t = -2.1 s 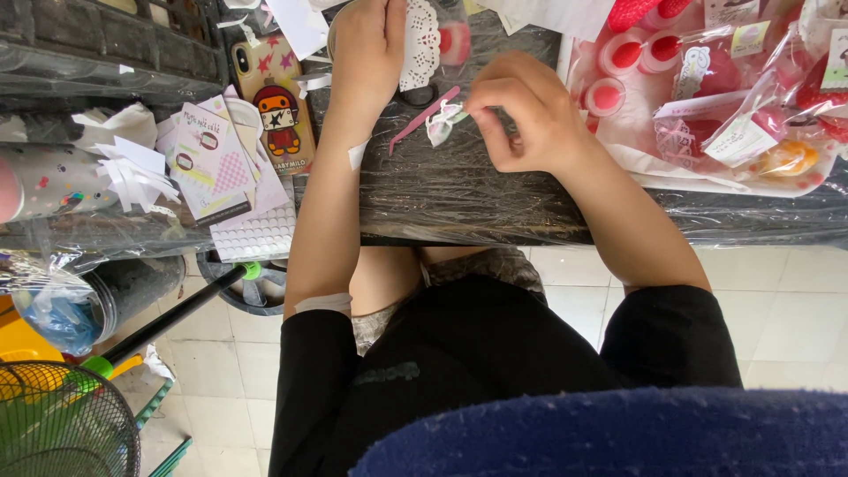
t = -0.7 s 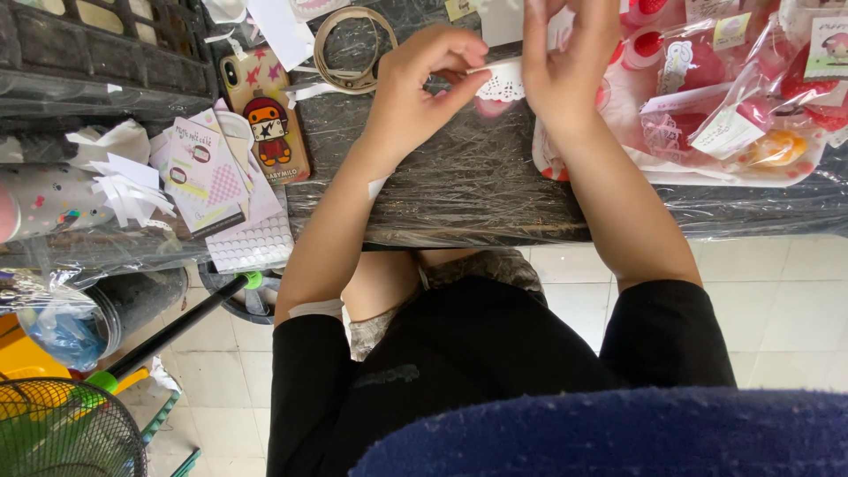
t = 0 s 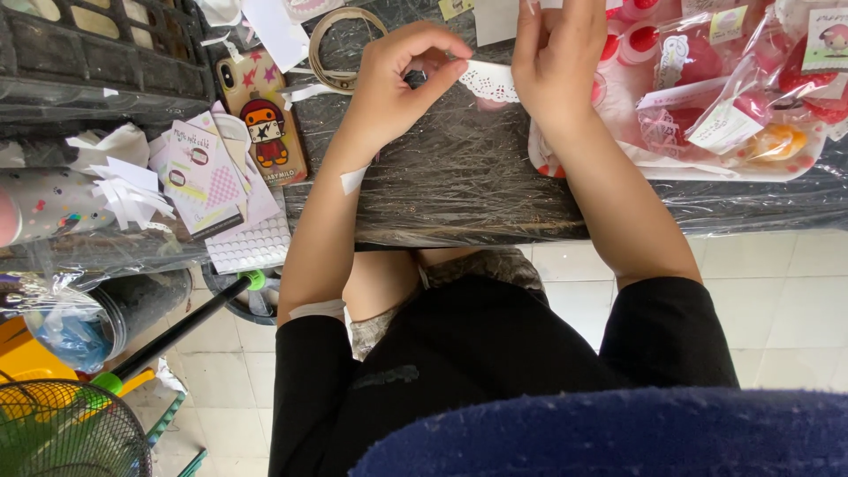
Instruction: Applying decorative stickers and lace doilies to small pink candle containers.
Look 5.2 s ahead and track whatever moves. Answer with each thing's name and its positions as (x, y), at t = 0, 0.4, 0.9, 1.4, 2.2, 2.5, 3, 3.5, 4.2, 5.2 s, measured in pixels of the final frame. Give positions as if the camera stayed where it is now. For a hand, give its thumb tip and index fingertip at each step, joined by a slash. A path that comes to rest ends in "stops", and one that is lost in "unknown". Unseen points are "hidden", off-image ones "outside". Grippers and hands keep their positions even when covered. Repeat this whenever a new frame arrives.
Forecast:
bagged pink candle with white doily topper: (490, 87) (464, 66) (454, 67) (458, 72) (459, 70) (459, 71) (458, 72) (461, 66) (446, 62) (457, 66)
pink and green cake sticker: hidden hidden (464, 40) (462, 47) (463, 44) (464, 45) (461, 43) (456, 36) (443, 34) (457, 40)
left hand: (464, 64)/(463, 49) (431, 34)/(429, 26) (415, 17)/(417, 7) (422, 24)/(424, 10) (422, 22)/(426, 14) (422, 24)/(428, 14) (422, 24)/(427, 14) (422, 26)/(428, 15) (402, 10)/(412, 7) (424, 36)/(428, 11)
right hand: (531, 1)/outside outside (476, 37)/(482, 26) (479, 42)/(523, 26) (480, 36)/(517, 22) (478, 36)/(505, 28) (476, 37)/(496, 32) (481, 42)/(521, 44) (487, 30)/(489, 4) (478, 31)/(483, 19)

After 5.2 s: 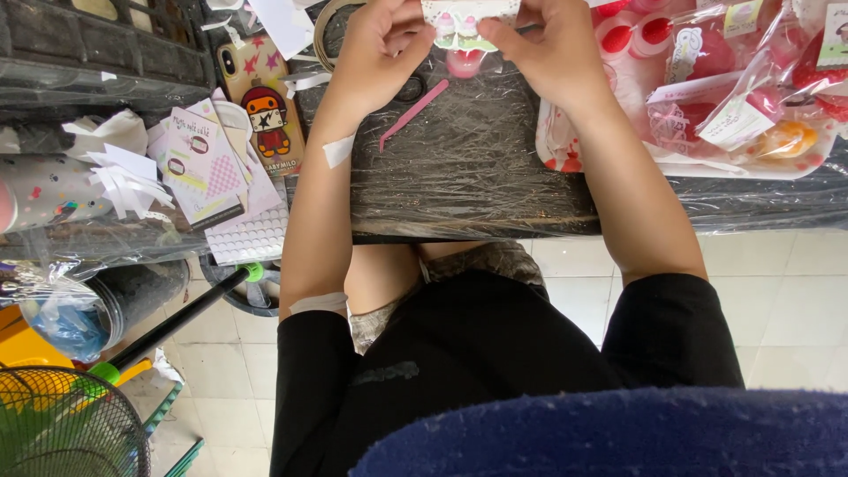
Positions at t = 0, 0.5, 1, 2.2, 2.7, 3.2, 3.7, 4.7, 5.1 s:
bagged pink candle with white doily topper: (464, 57) (458, 59) (400, 1) (454, 74) (443, 56) (425, 29) (434, 34) (438, 56) (436, 60)
pink and green cake sticker: (465, 30) (466, 31) hidden (458, 66) (451, 77) (433, 71) (469, 43) (461, 47) (459, 48)
left hand: (431, 25)/outside (422, 15)/(425, 2) outside (446, 30)/(444, 31) (430, 15)/(433, 16) outside/(397, 5) (426, 22)/(424, 1) (432, 27)/(433, 4) (436, 34)/(443, 9)
right hand: (486, 22)/(491, 9) (491, 32)/(486, 9) (499, 24)/outside (473, 43)/(480, 26) (472, 60)/(474, 55) (459, 86)/(466, 83) (482, 38)/(491, 11) (480, 20)/outside (477, 23)/outside

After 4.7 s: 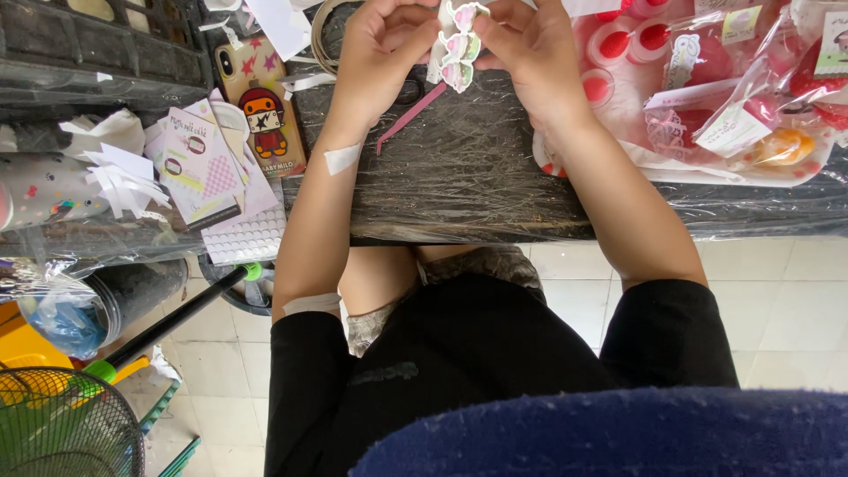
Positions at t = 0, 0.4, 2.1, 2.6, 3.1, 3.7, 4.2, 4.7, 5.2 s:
bagged pink candle with white doily topper: (439, 56) (437, 61) hidden (434, 34) (457, 66) (461, 67) (469, 70) (475, 69) (464, 63)
right hand: (481, 20)/outside (478, 23)/outside (524, 10)/(536, 9) (543, 1)/outside (499, 28)/outside (480, 37)/(485, 33) (476, 50)/(478, 36) (482, 47)/(490, 36) (496, 38)/(507, 30)

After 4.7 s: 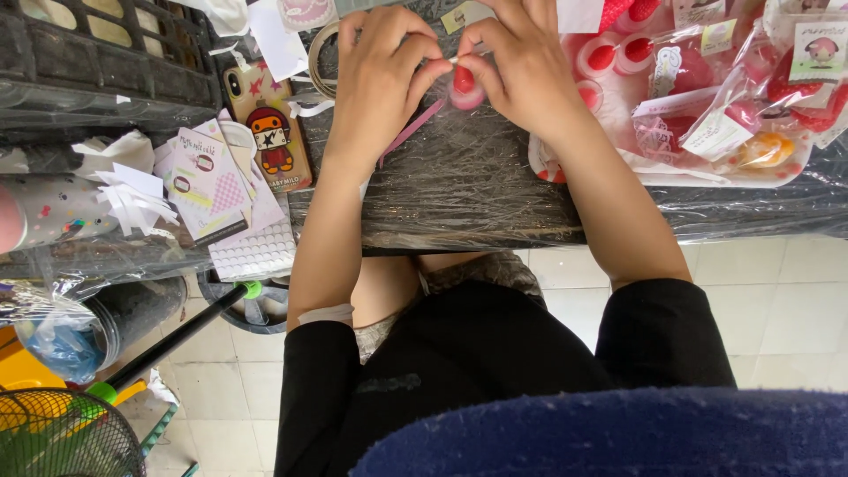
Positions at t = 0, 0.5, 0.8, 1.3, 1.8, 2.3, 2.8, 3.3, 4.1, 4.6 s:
bagged pink candle with white doily topper: (464, 82) (454, 77) (448, 64) (447, 62) (479, 42) (463, 74) (438, 48) (436, 53) (446, 71) (446, 70)
pink and green cake sticker: hidden hidden hidden hidden hidden outside outside outside (449, 40) (447, 40)
left hand: (451, 67)/(432, 57) (433, 61)/(426, 52) (431, 52)/(412, 49) (418, 55)/(406, 48) (493, 112)/(477, 81) (448, 45)/(454, 27) (401, 14)/outside (415, 31)/(404, 5) (405, 22)/(420, 10) (403, 23)/(417, 10)
right hand: (470, 61)/(477, 51) (483, 52)/(493, 45) (485, 44)/(493, 40) (498, 35)/(508, 31) (496, 22)/outside (478, 59)/(484, 20) (542, 11)/outside outside (466, 48)/(483, 11) (460, 45)/(479, 10)

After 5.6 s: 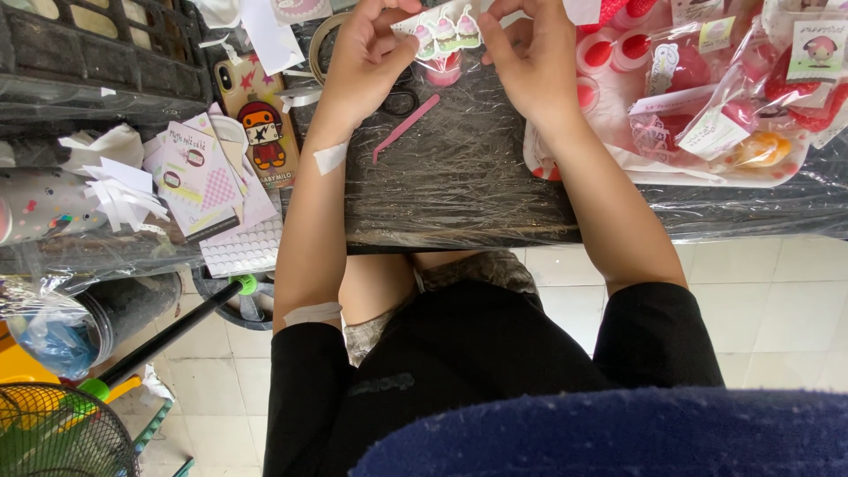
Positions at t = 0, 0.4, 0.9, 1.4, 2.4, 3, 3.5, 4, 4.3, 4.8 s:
bagged pink candle with white doily topper: (441, 64) (442, 63) (433, 37) (438, 54) (436, 49) (440, 37) (457, 30) (455, 30) (456, 31) (445, 49)
pink and green cake sticker: (447, 36) (444, 35) (428, 66) (436, 30) (434, 12) (428, 1) (447, 52) (449, 53) (451, 55) (468, 16)
pink tweezers: (405, 126) (405, 126) (405, 126) (405, 126) (392, 139) (423, 101) outside outside (526, 6) outside
left hand: (415, 42)/(414, 7) (409, 28)/(413, 7) (395, 16)/(410, 4) (393, 10)/(402, 22) (411, 19)/(403, 17) (433, 43)/outside (439, 72)/(423, 38) (444, 72)/(430, 37) (443, 72)/(428, 41) (444, 71)/(440, 5)
right hand: (485, 17)/outside (477, 32)/outside (462, 65)/(475, 46) (476, 31)/(489, 12) (419, 147)/(407, 122) (429, 130)/(421, 95) outside (518, 6)/(524, 0) (507, 15)/outside (514, 3)/outside

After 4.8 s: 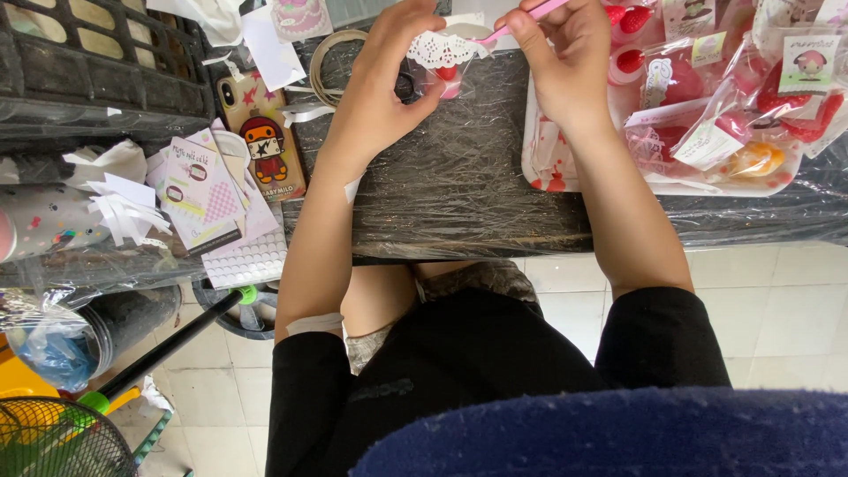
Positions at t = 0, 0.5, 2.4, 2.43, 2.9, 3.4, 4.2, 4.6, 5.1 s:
bagged pink candle with white doily topper: (444, 64) (441, 57) (447, 81) (447, 81) (451, 64) stops
pink and green cake sticker: (466, 33) (470, 48) (459, 49) (459, 49) (467, 31) (452, 38) stops
pink tweezers: (533, 16) (532, 15) (510, 29) (509, 30) (510, 23) (503, 28) stops
left hand: (443, 85)/(439, 23) (443, 79)/(414, 0) (434, 54)/(431, 51) (434, 54)/(431, 51) (445, 75)/(420, 0) (440, 71)/outside (443, 71)/(419, 5) (444, 72)/(422, 10) (444, 71)/(424, 16)
right hand: (511, 19)/(525, 10) (523, 6)/(530, 1) (530, 10)/(535, 4) (527, 11)/(531, 6) (527, 6)/(527, 6) (519, 8)/(514, 3) (517, 10)/(509, 8) stops

